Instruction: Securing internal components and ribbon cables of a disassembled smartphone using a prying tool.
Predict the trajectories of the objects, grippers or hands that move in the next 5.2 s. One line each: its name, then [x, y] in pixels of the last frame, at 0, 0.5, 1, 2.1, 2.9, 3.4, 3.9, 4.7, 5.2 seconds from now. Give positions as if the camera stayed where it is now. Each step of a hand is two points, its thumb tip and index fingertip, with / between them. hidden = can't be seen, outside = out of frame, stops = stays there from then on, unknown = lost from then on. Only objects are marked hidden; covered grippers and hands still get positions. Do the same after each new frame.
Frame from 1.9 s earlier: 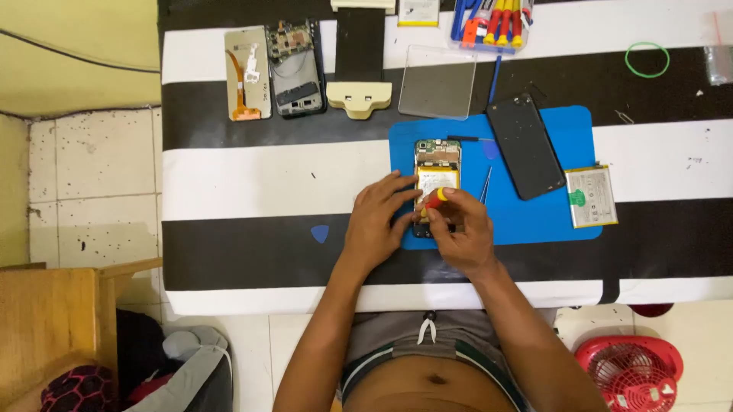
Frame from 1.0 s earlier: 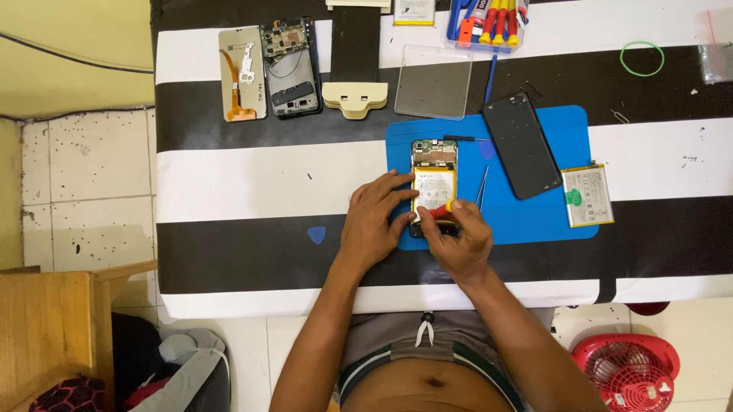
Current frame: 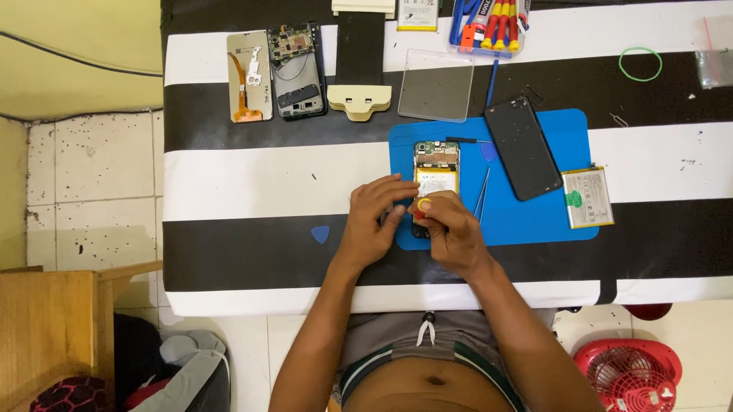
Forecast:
red and yellow screwdriver: [421, 211] [438, 199] [443, 195] [425, 210] [425, 215] [423, 210] stops
left hand: [406, 205]/[418, 193] [412, 207]/[422, 196] [414, 209]/[423, 199] [411, 208]/[422, 196] [432, 227]/[432, 216] [434, 233]/[436, 210] [420, 213]/[433, 216] [425, 217]/[432, 210] [435, 229]/[422, 204]
right hand: [418, 217]/[419, 203] [440, 205]/[456, 182] [441, 205]/[462, 182] [418, 216]/[425, 204] [430, 233]/[423, 211] [430, 234]/[424, 204] [427, 237]/[419, 202] [425, 241]/[421, 204] [432, 239]/[429, 201]

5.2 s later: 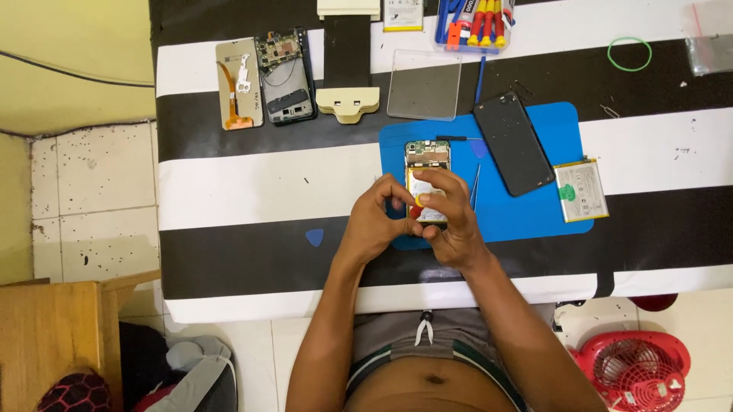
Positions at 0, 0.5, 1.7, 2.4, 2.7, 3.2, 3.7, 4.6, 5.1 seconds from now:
red and yellow screwdriver: [417, 208] [415, 209] [419, 207] [417, 207] [392, 186] [389, 173] [395, 172] stops
metal tweezers: [474, 190] [474, 190] [474, 190] [474, 190] [474, 190] [475, 181] [483, 179] [483, 174] [491, 185]
left hand: [427, 228]/[414, 204] [420, 207]/[426, 193] [416, 211]/[429, 208] [427, 218]/[432, 205] [401, 196]/[407, 183] [391, 185]/[363, 146] [392, 183]/[392, 153] stops
right hand: [423, 238]/[418, 201] [422, 238]/[417, 202] [427, 239]/[420, 200] [428, 240]/[421, 200] [449, 200]/[451, 185] [483, 213]/[462, 207] [486, 216]/[466, 214] [476, 215]/[465, 213] [483, 214]/[488, 193]

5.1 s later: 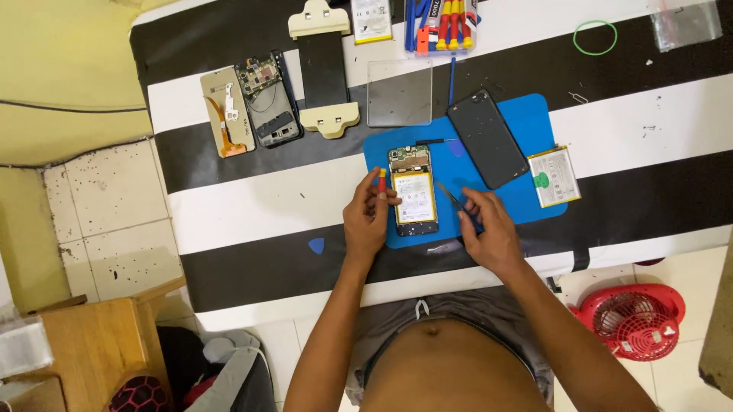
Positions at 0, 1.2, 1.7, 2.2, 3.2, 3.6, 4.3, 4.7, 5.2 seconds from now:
metal tweezers: [457, 203] [457, 212] [450, 210] [449, 207] [451, 205] [472, 194] [538, 153] [460, 215] [450, 222]
right hand: [463, 213]/[464, 195] [449, 213]/[451, 207] [444, 209]/[444, 206] [444, 209]/[444, 204] [444, 205]/[445, 202] [462, 197]/[463, 194] [523, 152]/[529, 149] [453, 218]/[454, 213] [445, 222]/[446, 220]

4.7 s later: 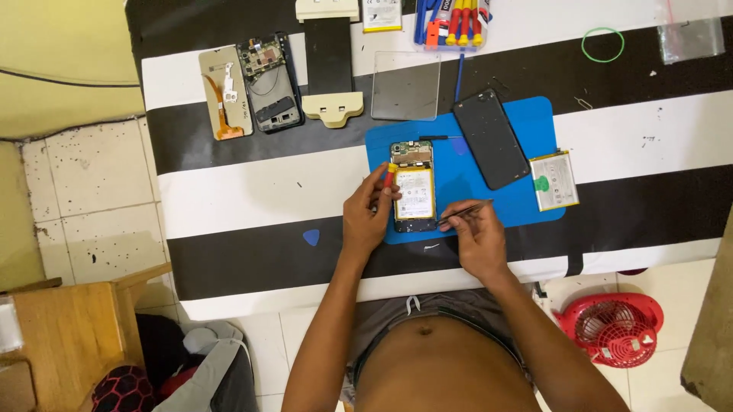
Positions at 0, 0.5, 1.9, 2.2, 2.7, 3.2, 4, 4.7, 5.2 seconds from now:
red and yellow screwdriver: [388, 180] [390, 180] [394, 185] [400, 191] [406, 195] [406, 194] [405, 198] [404, 198] [384, 180]
metal tweezers: [463, 212] [451, 218] [440, 199] [441, 199] [441, 201] stops
left hand: [385, 190]/[384, 163] [386, 190]/[386, 162] [392, 193]/[392, 166] [401, 200]/[405, 174] [407, 201]/[413, 182] [403, 202]/[409, 183] [405, 205]/[408, 185] [404, 204]/[408, 185] [379, 171]/[385, 151]
right hand: [452, 216]/[454, 210] [445, 219]/[446, 217] [435, 206]/[438, 187] [436, 205]/[442, 179] [436, 206]/[444, 179] [436, 207]/[444, 177] [444, 210]/[451, 183] stops

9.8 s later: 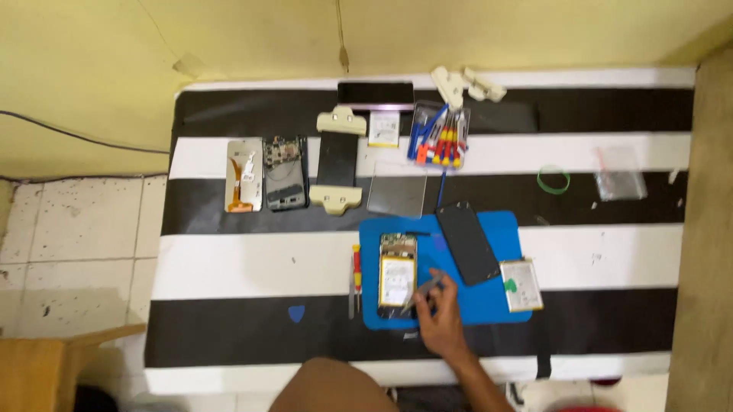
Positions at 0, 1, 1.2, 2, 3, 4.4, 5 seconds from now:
metal tweezers: [421, 293] [450, 299] [466, 307] [467, 303] [424, 305] [419, 297] [502, 274]
right hand: [417, 300]/[431, 275] [445, 305]/[460, 285] [459, 310]/[476, 290] [461, 307]/[478, 288] [418, 308]/[430, 298] [415, 301]/[426, 285] [489, 271]/[512, 263]

